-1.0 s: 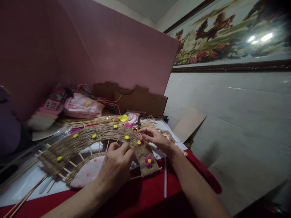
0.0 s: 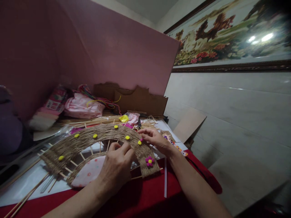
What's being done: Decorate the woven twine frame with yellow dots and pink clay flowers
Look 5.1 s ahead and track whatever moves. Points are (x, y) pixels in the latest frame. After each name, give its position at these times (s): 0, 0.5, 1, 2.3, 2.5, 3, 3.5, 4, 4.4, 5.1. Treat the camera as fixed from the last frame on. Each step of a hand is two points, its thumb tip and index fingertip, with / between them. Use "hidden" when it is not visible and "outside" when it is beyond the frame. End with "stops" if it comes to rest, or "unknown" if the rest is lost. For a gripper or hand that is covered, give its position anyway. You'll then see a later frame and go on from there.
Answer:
left hand: (131, 155)/(133, 159) (131, 156)/(133, 160) (131, 155)/(133, 160) (136, 134)/(139, 135) (136, 134)/(139, 134) (138, 137)/(141, 138) (140, 138)/(142, 138) (139, 137)/(139, 139) (139, 138)/(140, 139) (135, 138)/(141, 139)
right hand: (141, 135)/(138, 134) (138, 138)/(136, 135) (139, 138)/(136, 134) (146, 124)/(138, 134) (147, 124)/(138, 135) (146, 125)/(138, 135) stops

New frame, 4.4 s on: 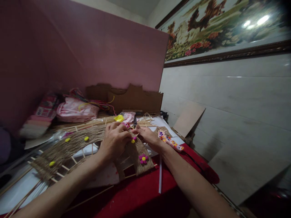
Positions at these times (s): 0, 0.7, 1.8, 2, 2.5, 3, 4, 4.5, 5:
left hand: (131, 137)/(132, 138) (127, 137)/(134, 138) (130, 142)/(133, 139) (130, 142)/(136, 137) (128, 140)/(135, 136) (129, 141)/(131, 141) (132, 136)/(135, 138) (129, 135)/(134, 137) (126, 142)/(133, 140)
right hand: (136, 124)/(130, 135) (136, 124)/(130, 134) (134, 133)/(131, 132) stops

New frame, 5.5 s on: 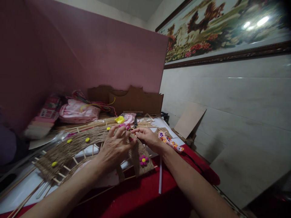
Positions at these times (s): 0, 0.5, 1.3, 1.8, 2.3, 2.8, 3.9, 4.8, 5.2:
left hand: (129, 144)/(137, 141) (128, 145)/(137, 138) (121, 133)/(121, 141) (104, 121)/(102, 125) (90, 113)/(92, 121) (96, 120)/(95, 126) (102, 125)/(100, 130) (64, 128)/(62, 130) (62, 135)/(58, 136)
right hand: (134, 134)/(131, 133) (134, 134)/(131, 134) (149, 115)/(145, 118) (142, 127)/(143, 131) (135, 133)/(134, 136) (138, 126)/(139, 132) (117, 130)/(115, 130) (121, 113)/(122, 117) (125, 121)/(123, 123)

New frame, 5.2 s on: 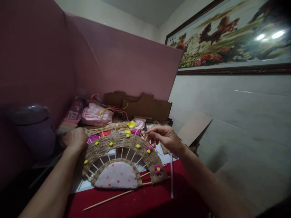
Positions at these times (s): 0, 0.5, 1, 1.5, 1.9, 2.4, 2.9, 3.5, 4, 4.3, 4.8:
clear bag of magenta clay: (92, 139) (134, 136) (128, 122) (123, 134) (121, 129) (117, 131) (116, 139) (114, 142) (113, 144) (112, 143) (112, 140)
left hand: (87, 136)/(85, 136) (127, 124)/(122, 129) (125, 129)/(123, 131) (118, 140)/(114, 143) (120, 136)/(114, 142) (120, 140)/(120, 140) (115, 135)/(111, 130) (114, 133)/(113, 137) (113, 132)/(111, 138) (110, 132)/(111, 138) (114, 133)/(113, 138)
right hand: (150, 132)/(147, 134) (139, 161)/(134, 153) (120, 136)/(122, 130) (119, 144)/(114, 144) (127, 142)/(125, 139) (123, 144)/(116, 134) (123, 140)/(119, 141) (116, 143)/(116, 142) (114, 147)/(112, 144) (114, 147)/(111, 142) (117, 143)/(116, 136)

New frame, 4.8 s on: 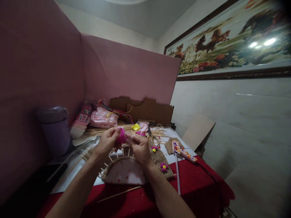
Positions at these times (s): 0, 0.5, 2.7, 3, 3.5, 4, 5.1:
clear bag of magenta clay: (122, 137) (121, 135) (122, 136) (121, 136) (123, 136) (123, 136) (117, 132)
right hand: (126, 140)/(124, 134) (124, 142)/(122, 139) (130, 136)/(130, 137) (127, 139)/(127, 136) (126, 141)/(127, 138) (129, 138)/(130, 139) (126, 139)/(132, 133)

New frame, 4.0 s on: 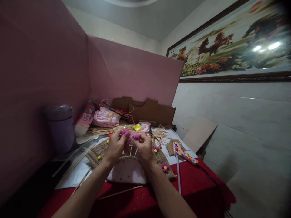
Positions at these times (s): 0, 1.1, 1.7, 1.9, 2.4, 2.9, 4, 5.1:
clear bag of magenta clay: (126, 135) (120, 131) (116, 129) (106, 127) (96, 126) (122, 127) (120, 148) (119, 141)
small lump of magenta clay: (137, 137) (138, 134) (143, 134) (140, 134) (141, 134) hidden hidden hidden
right hand: (131, 138)/(132, 139) (129, 138)/(135, 133) (141, 130)/(140, 134) (144, 128)/(139, 135) (142, 130)/(140, 130) (136, 133)/(132, 137) (130, 138)/(131, 140) (133, 134)/(133, 135)

